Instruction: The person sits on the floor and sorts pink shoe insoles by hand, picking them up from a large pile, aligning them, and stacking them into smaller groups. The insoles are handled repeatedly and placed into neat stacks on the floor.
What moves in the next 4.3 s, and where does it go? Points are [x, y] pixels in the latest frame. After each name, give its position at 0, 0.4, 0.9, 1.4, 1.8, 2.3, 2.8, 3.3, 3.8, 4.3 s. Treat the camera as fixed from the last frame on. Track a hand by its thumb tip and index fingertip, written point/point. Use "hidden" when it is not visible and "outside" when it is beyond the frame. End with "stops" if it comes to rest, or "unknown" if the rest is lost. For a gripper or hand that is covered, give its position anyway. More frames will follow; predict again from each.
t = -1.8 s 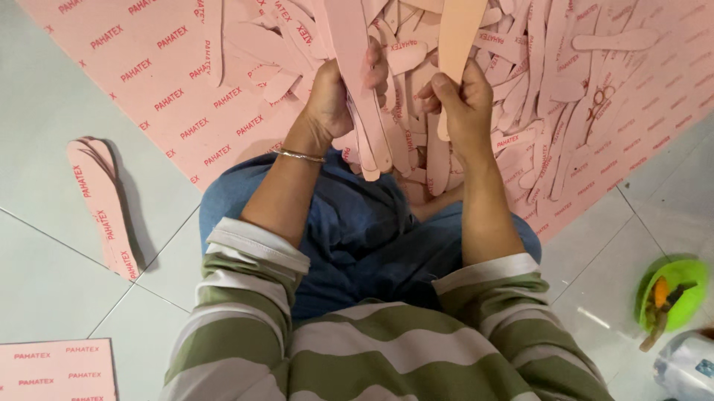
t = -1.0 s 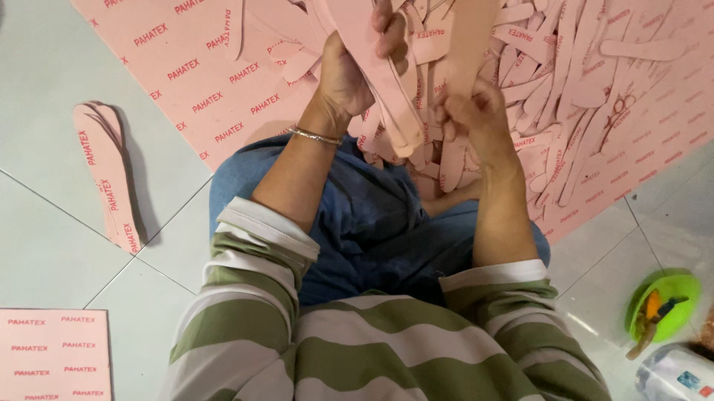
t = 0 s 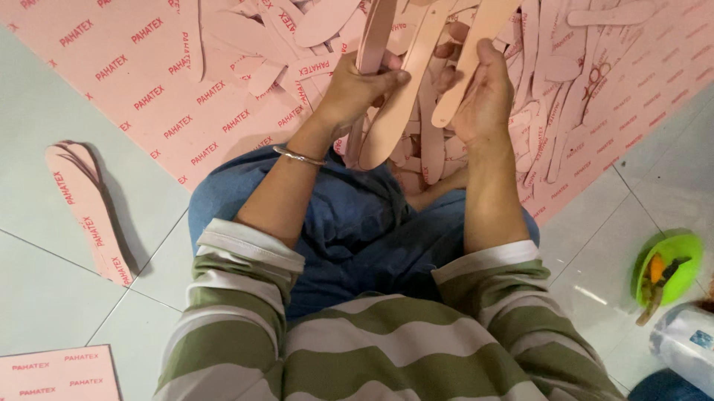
bundle of pink insoles: [370, 56] [352, 48] [330, 33] [336, 37] [348, 44] [337, 31] [358, 41] [246, 28] hidden hidden
pink insole: [480, 45] [509, 31] [415, 45] [383, 53] [417, 92] [372, 87] hidden hidden hidden hidden
left hand: [405, 75]/[398, 70] [388, 46]/[382, 38] [365, 32]/[364, 16] [355, 8]/[359, 20] [353, 5]/[390, 28] [365, 24]/[372, 19] [386, 43]/[383, 38] outside [215, 173]/[224, 181] [157, 242]/[170, 242]
right hand: [486, 45]/[461, 34] [492, 43]/[481, 23] [480, 48]/[486, 27] [409, 93]/[407, 77] [447, 65]/[445, 66] [387, 91]/[397, 49] [363, 107]/[372, 57] [362, 115]/[386, 56] [374, 146]/[395, 81] [375, 133]/[390, 78]

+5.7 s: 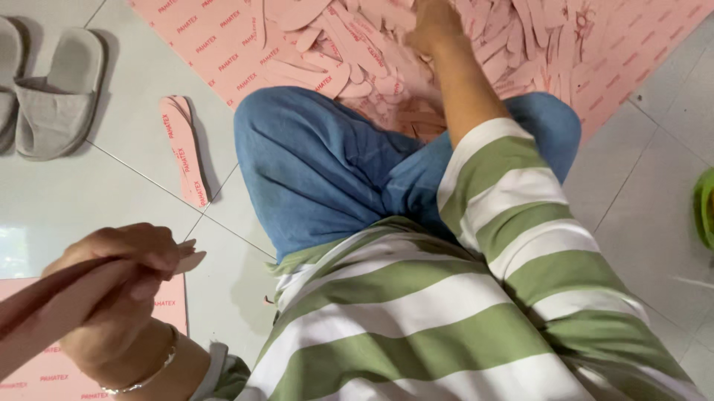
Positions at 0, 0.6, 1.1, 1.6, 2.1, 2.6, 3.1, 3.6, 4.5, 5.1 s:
bundle of pink insoles: [84, 292] [178, 135] [301, 16] [287, 27] [258, 36] [247, 37] [310, 45] [332, 58] [318, 45] [336, 23]
loose handful of pink insoles: hidden hidden [375, 63] [373, 74] outside [370, 37] [387, 46] [410, 39] [373, 36] hidden
left hand: [151, 270]/[151, 262] [218, 148]/[229, 132] outside [294, 13]/[297, 7] [252, 16]/[252, 3] [237, 14]/[238, 8] [307, 12]/[305, 21] [356, 26]/[349, 33] [330, 8]/[325, 15] [360, 21]/[362, 16]
right hand: [398, 43]/[410, 1] [378, 123]/[401, 47] [382, 127]/[400, 64] [388, 119]/[399, 76] [474, 42]/outside [404, 78]/[407, 48] [407, 72]/[413, 62] [408, 32]/[413, 24] [430, 17]/[415, 33] [402, 39]/[395, 36]

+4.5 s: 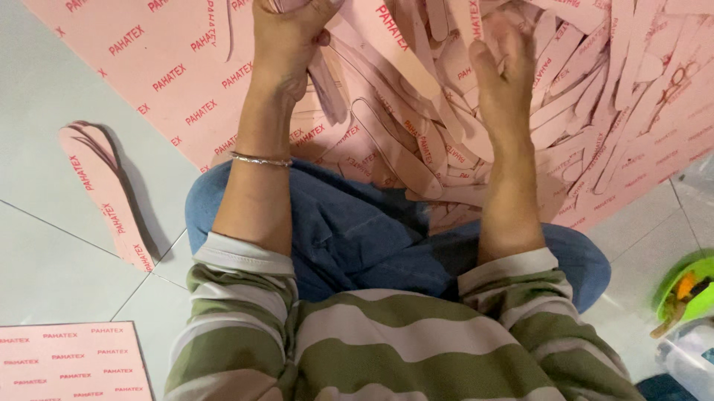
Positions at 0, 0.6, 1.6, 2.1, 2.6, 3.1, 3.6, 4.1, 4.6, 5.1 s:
bundle of pink insoles: [312, 50] [345, 25] [331, 31] [339, 31] [322, 34] [295, 36] [300, 29] [327, 30] [353, 38] [339, 29]
pink insole: hidden [429, 49] [386, 37] hidden hidden hidden hidden hidden hidden hidden
pink insole: hidden hidden [423, 49] [446, 38] hidden hidden hidden hidden hidden hidden
pink insole: hidden hidden hidden hidden hidden [455, 28] [462, 22] [454, 32] [398, 38] [385, 35]
left hand: outside/[330, 1] [384, 32]/[390, 19] [369, 18]/[364, 12] [380, 23]/[377, 12] [350, 12]/[343, 13] outside [319, 10]/[319, 9] [366, 11]/[363, 2] [382, 28]/[379, 35] [363, 9]/[361, 22]
right hand: [492, 37]/[461, 40] [440, 66]/[432, 52] [432, 108]/[459, 71] [459, 76]/[443, 62] [445, 78]/[443, 61] [431, 109]/[461, 72] [407, 104]/[426, 53] [460, 59]/[455, 40] [371, 104]/[409, 40] [385, 95]/[416, 45]

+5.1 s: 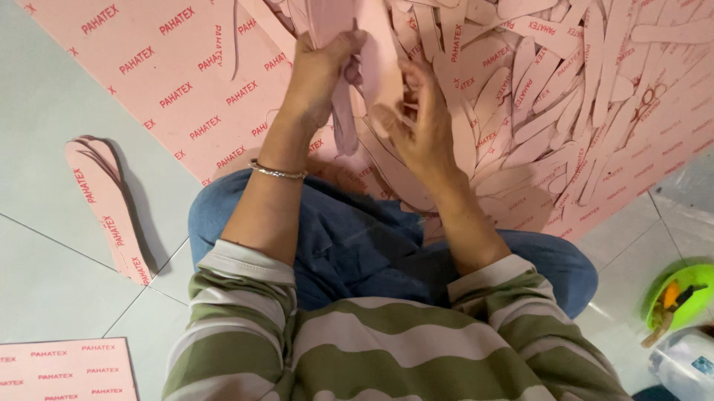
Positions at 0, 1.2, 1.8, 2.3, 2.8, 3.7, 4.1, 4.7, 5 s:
bundle of pink insoles: [337, 50] [340, 47] [337, 72] [329, 79] [333, 80] [313, 77] [305, 65] [363, 60] [370, 62]
pink insole: [379, 56] [385, 62] [369, 42] [352, 55] [367, 46] hidden hidden hidden hidden
small bunch of pink insoles: hidden hidden hidden hidden hidden [447, 56] [449, 81] [436, 96] [412, 109]
pink insole: hidden hidden hidden hidden hidden hidden hidden [461, 63] [444, 88]
left hand: [359, 33]/[358, 44] [372, 41]/[365, 37] [324, 29]/[347, 32] [322, 47]/[331, 45] [327, 44]/[343, 56] [321, 18]/[313, 29] [302, 7]/[294, 19] [403, 74]/[399, 57] [408, 83]/[400, 71]
right hand: [380, 111]/[408, 65] [405, 95]/[411, 94] [384, 122]/[387, 134] [367, 137]/[375, 147] [382, 123]/[384, 132] [403, 132]/[421, 90] [442, 101]/[442, 84] [430, 95]/[434, 77] [421, 93]/[422, 79]

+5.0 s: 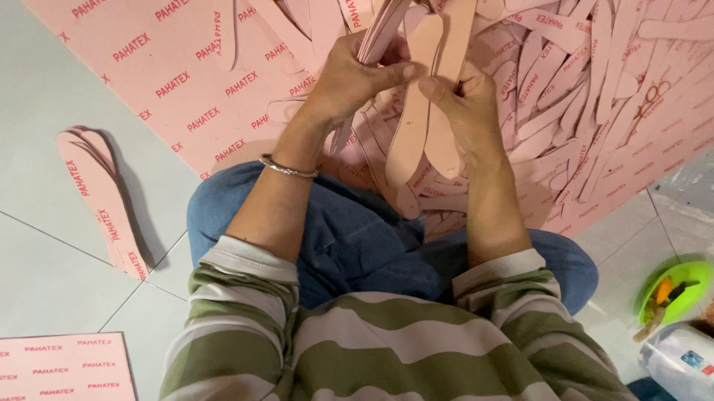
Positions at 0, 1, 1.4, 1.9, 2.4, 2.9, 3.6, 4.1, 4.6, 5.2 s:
bundle of pink insoles: [373, 50] [328, 42] [309, 33] [400, 62] [370, 61] [376, 47] [374, 123] [350, 42] [347, 51] [392, 107]
small bunch of pink insoles: [415, 100] [392, 77] [376, 63] hidden hidden hidden hidden hidden hidden hidden
pink insole: [448, 78] [427, 74] [503, 16] [416, 120] [410, 96] [398, 95] [396, 117] hidden hidden hidden
left hand: [412, 72]/[404, 60] [356, 17]/[351, 19] [332, 14]/[328, 9] [435, 88]/[417, 90] [417, 63]/[403, 60] [407, 72]/[397, 70] [402, 51]/[429, 85] [367, 16]/[372, 17] [370, 8]/[368, 11] [408, 131]/[414, 121]
right hand: [425, 83]/[426, 69] [487, 66]/[477, 52] [546, 38]/[551, 24] [446, 71]/[457, 33] [426, 84]/[430, 48] [436, 93]/[471, 21] [409, 91]/[391, 96] [375, 123]/[390, 71] [363, 132]/[367, 104] [453, 97]/[457, 28]

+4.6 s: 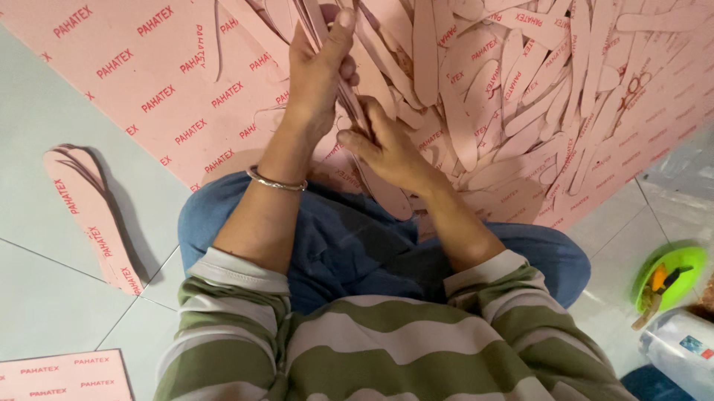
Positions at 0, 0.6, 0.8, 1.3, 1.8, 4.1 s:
bundle of pink insoles: [329, 56] [377, 108] [358, 82] [379, 58] [352, 59] hidden
pink insole: hidden hidden [465, 59] [430, 46] [387, 81] hidden
left hand: [348, 12]/[347, 15] [394, 131]/[399, 121] [381, 97]/[388, 83] [402, 87]/[395, 52] [386, 58]/[378, 57] unknown
right hand: [350, 135]/[353, 106] [437, 96]/[436, 28] [473, 86]/[489, 48] [436, 92]/[447, 33] [400, 89]/[415, 61] [464, 19]/outside

